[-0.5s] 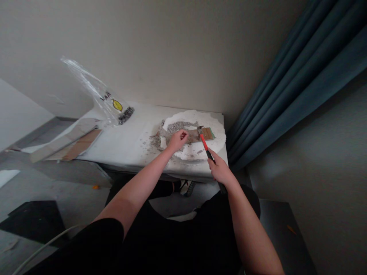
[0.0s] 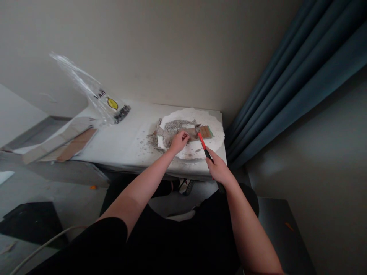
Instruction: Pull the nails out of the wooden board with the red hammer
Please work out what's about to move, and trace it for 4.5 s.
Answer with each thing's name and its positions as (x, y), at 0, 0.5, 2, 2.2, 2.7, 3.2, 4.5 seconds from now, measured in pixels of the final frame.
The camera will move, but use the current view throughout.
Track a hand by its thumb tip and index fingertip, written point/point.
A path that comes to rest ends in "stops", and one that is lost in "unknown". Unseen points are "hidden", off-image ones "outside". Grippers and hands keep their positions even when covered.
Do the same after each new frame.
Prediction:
red and black claw hammer: (205, 147) (205, 148) (200, 147) stops

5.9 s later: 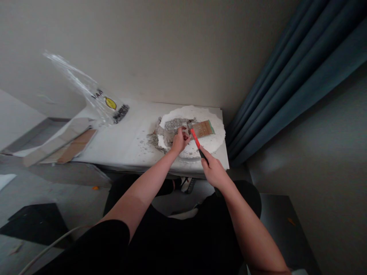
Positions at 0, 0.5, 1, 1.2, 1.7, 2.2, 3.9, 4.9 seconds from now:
red and black claw hammer: (199, 148) (201, 145) (200, 148) (202, 147) (201, 148) (218, 133) (215, 136) (215, 136)
left hand: (190, 138)/(187, 130) (190, 139)/(189, 130) (185, 136)/(184, 126) (184, 136)/(185, 127) (177, 128)/(177, 121) (158, 124)/(155, 119) (164, 123)/(163, 119) (173, 125)/(173, 122)
right hand: (203, 160)/(200, 145) (204, 159)/(201, 143) (204, 160)/(201, 147) (204, 160)/(201, 146) (204, 161)/(201, 147) (216, 145)/(217, 136) (215, 186)/(220, 182) (193, 141)/(193, 141)

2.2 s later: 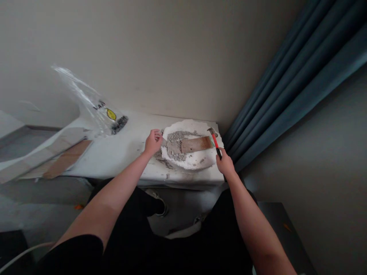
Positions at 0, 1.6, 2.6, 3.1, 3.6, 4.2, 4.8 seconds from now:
left hand: (162, 138)/(159, 133) (168, 136)/(166, 132) (176, 138)/(175, 135) stops
right hand: (217, 157)/(217, 149) (217, 197)/(221, 193) (195, 153)/(194, 154) stops

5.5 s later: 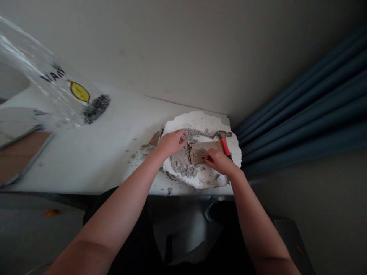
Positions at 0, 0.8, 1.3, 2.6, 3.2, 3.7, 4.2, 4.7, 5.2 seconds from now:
left hand: (186, 141)/(186, 136) (195, 145)/(193, 149) (194, 141)/(191, 145) (197, 147)/(196, 149) (202, 150)/(201, 153) (200, 148)/(197, 151) (199, 145)/(196, 148) (199, 147)/(197, 150) (205, 152)/(202, 155)
right hand: (207, 160)/(208, 162) (206, 156)/(206, 156) (205, 163)/(203, 162) (207, 161)/(202, 161) (211, 152)/(213, 153) (206, 159)/(204, 153) (205, 161)/(203, 161) (206, 157)/(203, 157) (207, 148)/(209, 150)

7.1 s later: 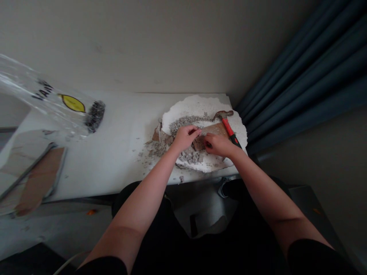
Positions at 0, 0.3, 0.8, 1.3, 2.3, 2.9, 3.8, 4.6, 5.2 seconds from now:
left hand: (201, 131)/(200, 136) (201, 131)/(200, 136) (201, 131)/(200, 136) (203, 132)/(200, 137) (195, 124)/(194, 129) (198, 125)/(195, 131) stops
right hand: (207, 147)/(206, 147) (207, 147)/(206, 147) (207, 148)/(207, 147) (209, 138)/(210, 139) (208, 143)/(205, 144) (207, 147)/(205, 148) stops

